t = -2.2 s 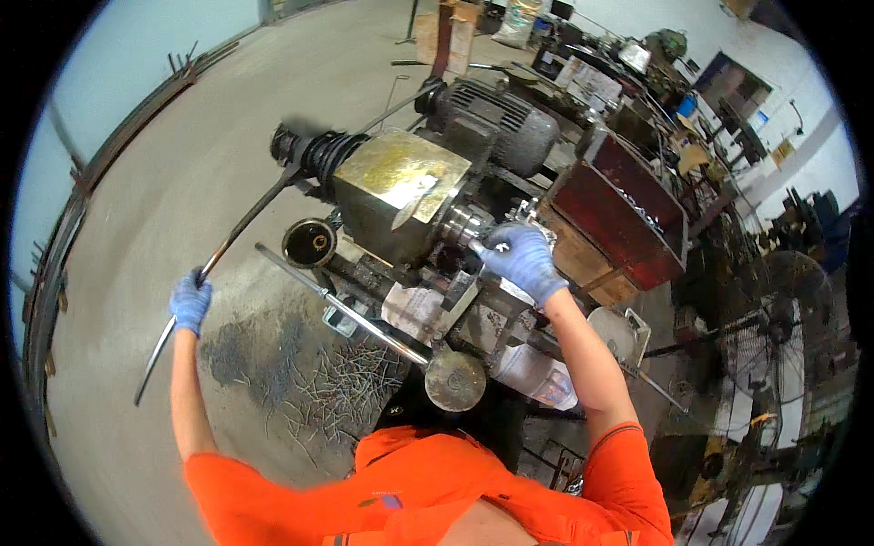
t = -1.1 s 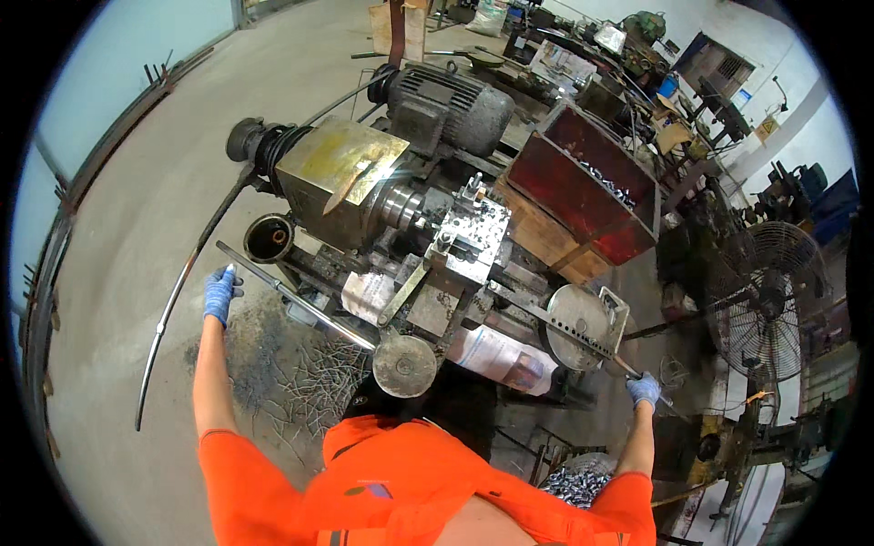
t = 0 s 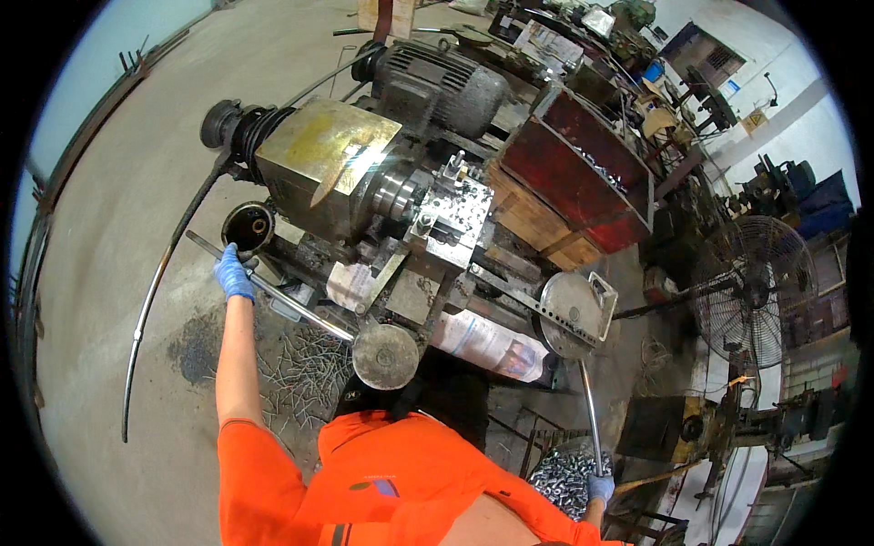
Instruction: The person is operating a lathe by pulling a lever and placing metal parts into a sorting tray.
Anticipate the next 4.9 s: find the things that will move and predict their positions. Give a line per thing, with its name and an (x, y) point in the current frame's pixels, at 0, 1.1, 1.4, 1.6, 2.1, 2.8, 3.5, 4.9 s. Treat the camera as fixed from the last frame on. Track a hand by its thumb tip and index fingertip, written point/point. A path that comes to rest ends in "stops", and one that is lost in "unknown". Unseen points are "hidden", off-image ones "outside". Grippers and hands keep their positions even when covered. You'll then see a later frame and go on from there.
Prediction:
chrome cross-slide lever with round hub: (276, 293) (276, 293) (277, 292) (277, 293) (276, 295) (277, 295) (278, 294) (296, 299)
steel feed lever with large disc: (590, 400) (586, 399) (586, 402) (587, 402) (585, 402) (583, 402) (582, 407) (571, 409)
right hand: (592, 475)/(601, 478) (589, 476)/(597, 480) (589, 478)/(596, 482) (588, 479)/(595, 483) (585, 478)/(595, 481) (582, 481)/(591, 487) (579, 482)/(589, 490) (569, 486)/(576, 492)

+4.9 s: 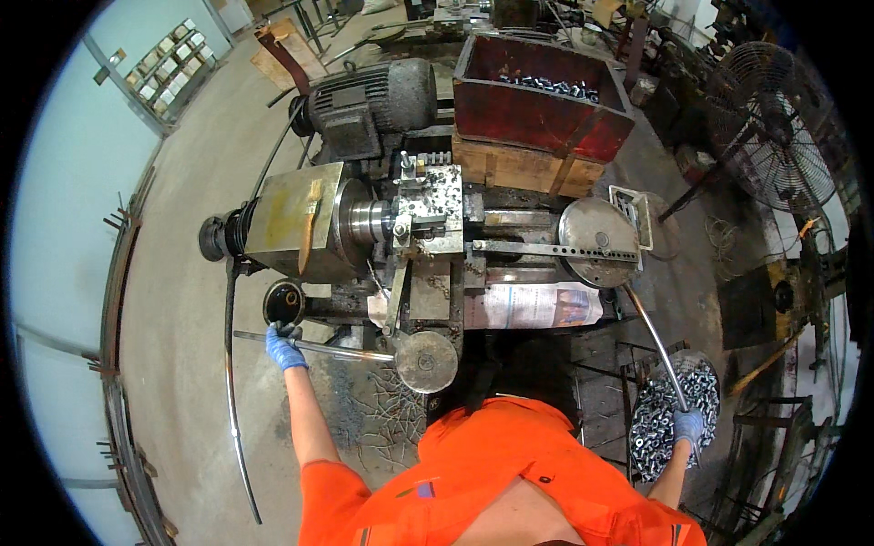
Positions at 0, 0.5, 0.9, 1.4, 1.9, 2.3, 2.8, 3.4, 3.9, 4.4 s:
chrome cross-slide lever with round hub: (321, 348) (325, 339) (313, 336) (282, 356) stops
steel feed lever with large disc: (651, 332) (651, 322) (675, 259) (665, 250) stops
curly metal shaving: hidden hidden hidden (379, 281) (379, 281) (379, 281) (379, 281) (357, 276) hidden hidden
left hand: (270, 323)/(277, 322) (268, 326)/(276, 325) (277, 324)/(288, 322) (325, 346)/(326, 345) (352, 346)/(347, 347) (352, 349)/(347, 349) (322, 324)/(321, 323) (349, 311)/(345, 317) (365, 455)/(360, 458) (212, 385)/(215, 390)
right hand: (678, 411)/(687, 414) (662, 350)/(676, 343) (686, 260)/(703, 260) (619, 274)/(626, 264) (441, 290)/(448, 249) (578, 320)/(587, 304) (587, 358)/(597, 348) (586, 359)/(593, 351) (537, 321)/(540, 301) (373, 250)/(394, 231)

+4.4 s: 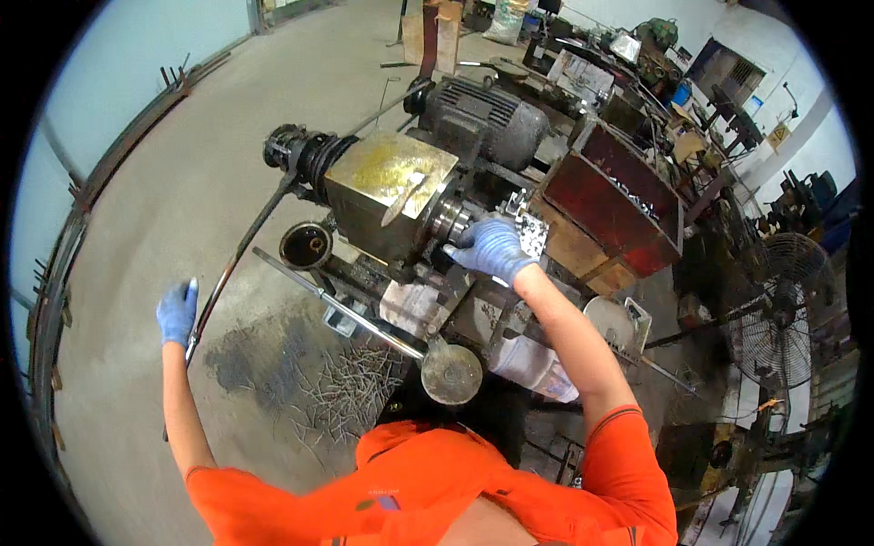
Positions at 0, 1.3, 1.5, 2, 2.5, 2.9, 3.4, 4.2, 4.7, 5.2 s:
long bent steel clamping lever: (225, 280) (256, 292) stops
chrome cross-slide lever with round hub: (343, 310) (343, 310) (343, 310) (343, 310) (343, 310) (343, 310) (360, 318) (345, 313) (348, 319) (339, 311)
wooden-handled paintbrush: (403, 198) (403, 198) (403, 198) (451, 244) (443, 235) (398, 177) (394, 191) stops
small shiny metal part: (467, 231) (629, 185) hidden hidden hidden hidden hidden hidden hidden hidden
small shiny metal part: hidden hidden hidden hidden hidden hidden (626, 484) (612, 461) (567, 286) (465, 233)
left hand: (197, 287)/(194, 292) (354, 242)/(338, 206) (394, 229)/(380, 190) (435, 261)/(436, 242) (427, 255)/(430, 237) (374, 224)/(368, 194) (383, 296)/(373, 304) (386, 307)/(374, 312) (366, 288)/(359, 285) (231, 324)/(236, 343)
right hand: (450, 253)/(471, 246) (611, 198)/(623, 193) (615, 223)/(628, 209) (605, 339)/(611, 329) (619, 365)/(624, 360) (632, 406)/(639, 407) (626, 480)/(625, 488) (610, 458)/(617, 463) (561, 321)/(567, 298) (449, 256)/(468, 244)

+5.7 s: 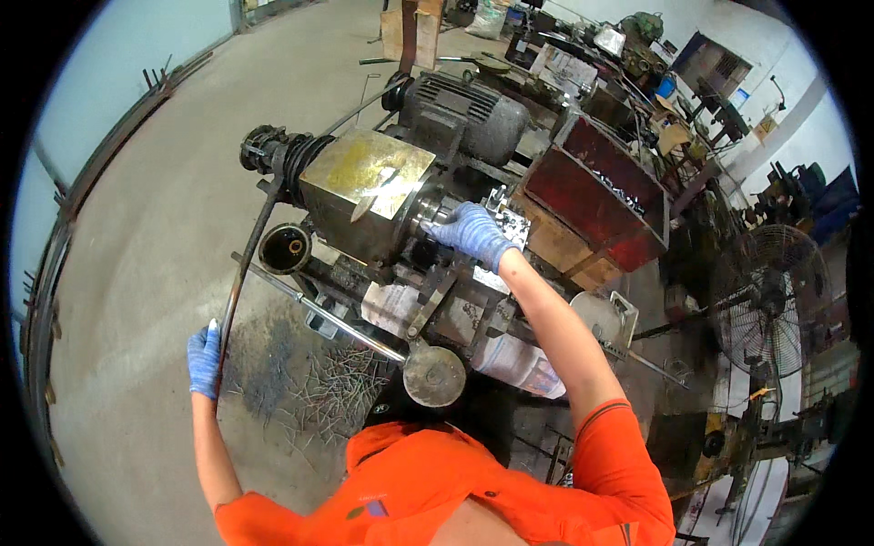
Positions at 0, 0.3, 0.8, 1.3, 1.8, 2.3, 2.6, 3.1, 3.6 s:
long bent steel clamping lever: (238, 284) (235, 285) (193, 264) (200, 261) (207, 286) stops
steel feed lever with large disc: (645, 363) (645, 363) (645, 363) (645, 363) (640, 361) (635, 359) (633, 374) (614, 421) (611, 418)
lathe carriage with shiny tool block: (505, 227) (505, 227) (505, 227) (505, 227) (505, 227) (505, 227) (495, 244) (483, 243) (482, 244)
small shiny metal part: (445, 216) (430, 225) (424, 218) (450, 229) (450, 229) (450, 229) (450, 229) hidden hidden
left hand: (213, 326)/(221, 346) (217, 362)/(212, 365) (157, 325)/(156, 319) (189, 299)/(183, 289) (308, 320)/(306, 317) (274, 304)/(268, 299) (234, 273)/(236, 277) (266, 265)/(267, 269) (265, 266)/(266, 268)
right hand: (421, 231)/(443, 232) (412, 215)/(432, 214) (419, 219)/(434, 225) (464, 207)/(475, 207) (624, 322)/(625, 327) (643, 377)/(657, 367) (637, 384)/(648, 382) (621, 486)/(627, 490) (615, 490)/(623, 494)

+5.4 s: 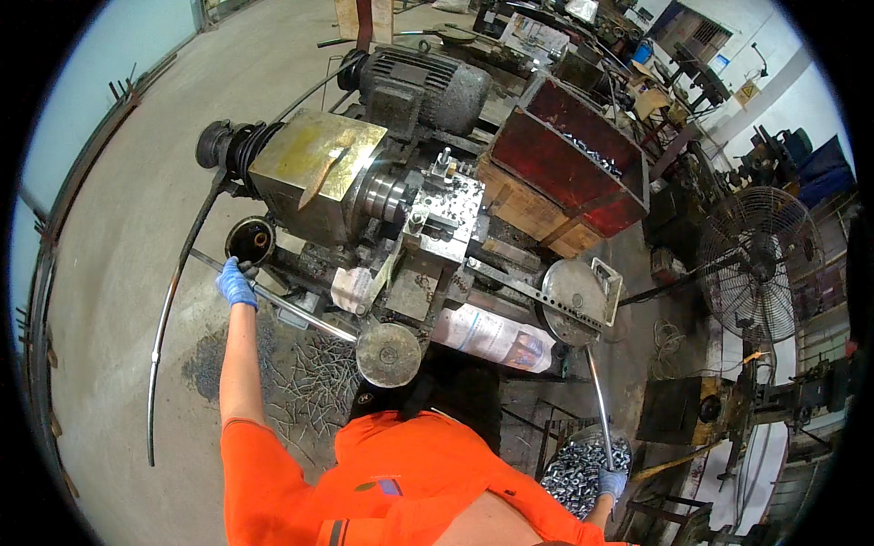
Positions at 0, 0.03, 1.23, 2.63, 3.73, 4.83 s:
steel feed lever with large disc: (598, 390) (598, 390) (596, 392) (595, 394) (627, 338) (635, 343)
left hand: (234, 255)/(238, 259) (234, 256)/(238, 259) (233, 255)/(239, 258) (232, 256)/(236, 258) (237, 259)/(244, 260) (292, 313)/(287, 314)
right hand: (603, 471)/(613, 476) (603, 471)/(613, 476) (599, 476)/(608, 481) (594, 481)/(602, 485) (638, 350)/(651, 347) (512, 243)/(520, 258)

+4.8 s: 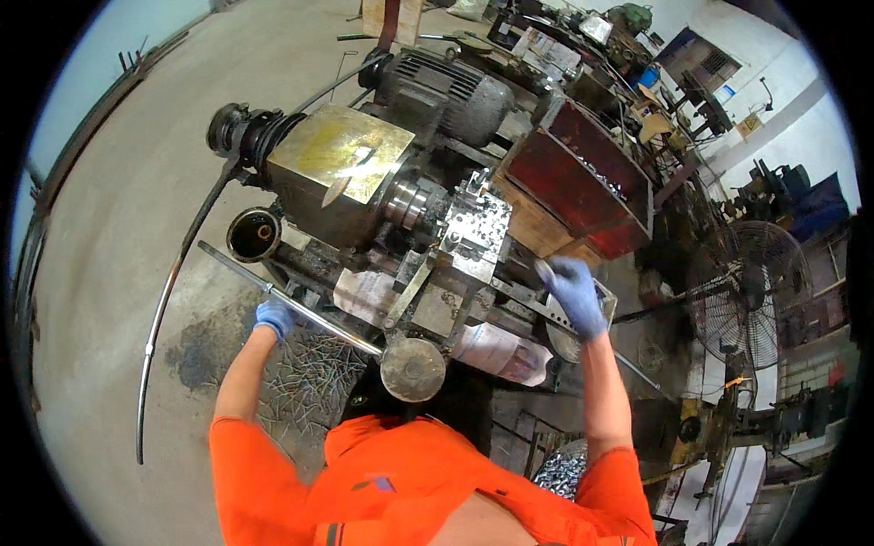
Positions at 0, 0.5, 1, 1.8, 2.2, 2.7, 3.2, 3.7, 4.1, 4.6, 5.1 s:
long bent steel clamping lever: (178, 270) (184, 265) (180, 268) (213, 246) (214, 251) (217, 224) (211, 223) (211, 221) (204, 284) stops
small shiny metal part: (429, 210) (445, 206) (433, 206) (428, 207) (616, 172) hidden hidden hidden hidden hidden hidden
small shiny metal part: hidden hidden hidden hidden hidden hidden hidden (573, 460) (567, 374) (484, 326) (462, 289)
left hand: (295, 310)/(290, 310) (182, 284)/(177, 273) (178, 293)/(168, 300) (217, 277)/(212, 279) (216, 280)/(212, 284) (212, 272)/(215, 274) (206, 271)/(207, 269) (209, 275)/(205, 272) (408, 288)/(404, 274) (482, 316)/(486, 334) (428, 279)/(440, 301)
right hand: (542, 269)/(546, 282) (440, 200)/(456, 205) (411, 219)/(431, 214) (426, 214)/(453, 218) (586, 190)/(602, 179) (624, 424)/(623, 431) (572, 458)/(576, 465) (570, 456)/(576, 465) (543, 401)/(560, 379) (475, 373)/(481, 342) (453, 329)/(456, 307)

